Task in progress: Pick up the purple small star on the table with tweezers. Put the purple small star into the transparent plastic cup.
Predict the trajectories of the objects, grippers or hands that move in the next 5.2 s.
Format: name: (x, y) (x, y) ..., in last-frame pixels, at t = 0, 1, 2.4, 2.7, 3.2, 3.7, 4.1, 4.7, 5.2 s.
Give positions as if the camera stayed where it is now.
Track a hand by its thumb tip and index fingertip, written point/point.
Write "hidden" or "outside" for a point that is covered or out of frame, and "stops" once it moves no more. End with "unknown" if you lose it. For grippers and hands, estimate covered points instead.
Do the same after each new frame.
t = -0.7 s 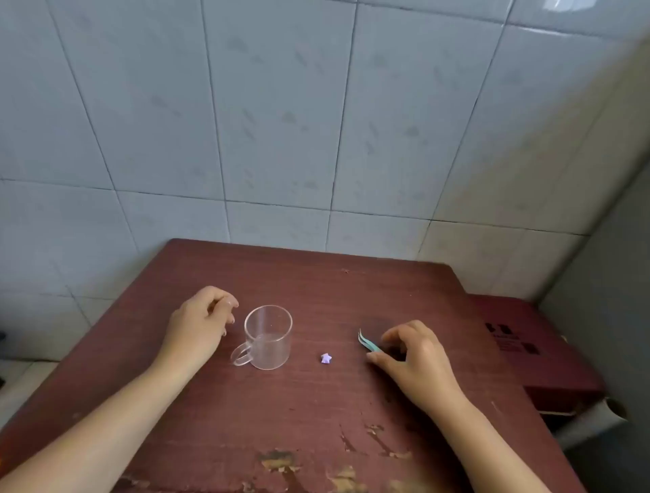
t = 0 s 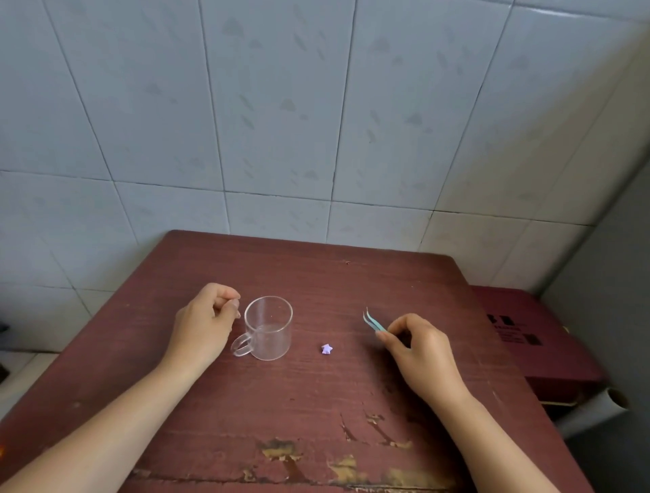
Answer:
purple small star: (326, 349) (326, 349) (324, 341) (327, 328) (320, 309) (289, 300) (281, 309) (284, 315) (260, 335)
light blue curved tweezers: (378, 326) (350, 349) (347, 343) (349, 332) (342, 314) (312, 305) (303, 312) (304, 314) (308, 315)
left hand: (234, 302)/(240, 300) (234, 305)/(239, 302) (235, 305)/(240, 303) (234, 305)/(240, 303) (234, 305)/(240, 304) (225, 310)/(228, 300) (231, 310)/(223, 285) stops
right hand: (378, 332)/(389, 340) (355, 352)/(358, 350) (354, 345)/(351, 348) (356, 334)/(355, 339) (351, 320)/(349, 324) (320, 309)/(317, 314) (311, 314)/(308, 318) (308, 319)/(306, 318) (313, 318)/(312, 319)

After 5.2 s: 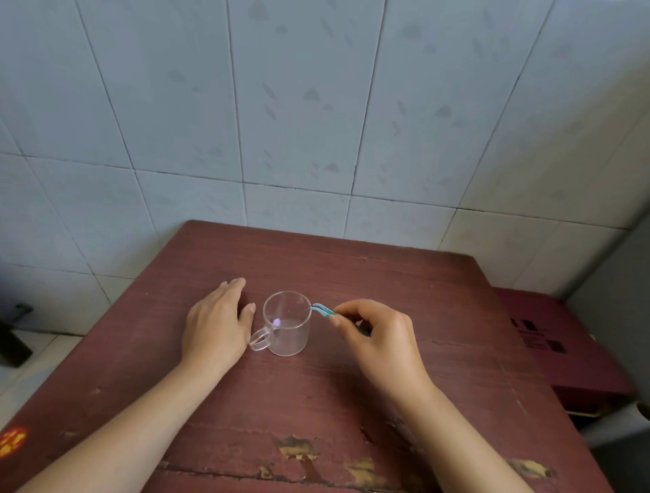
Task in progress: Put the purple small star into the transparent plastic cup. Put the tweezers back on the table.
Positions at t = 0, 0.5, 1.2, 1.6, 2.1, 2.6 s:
light blue curved tweezers: (327, 312) (356, 304) (380, 328) (379, 331) stops
right hand: (332, 316)/(331, 316) (361, 309)/(357, 311) (382, 325)/(387, 335) (382, 329)/(387, 334) (380, 336)/(389, 339) (379, 335)/(388, 335)

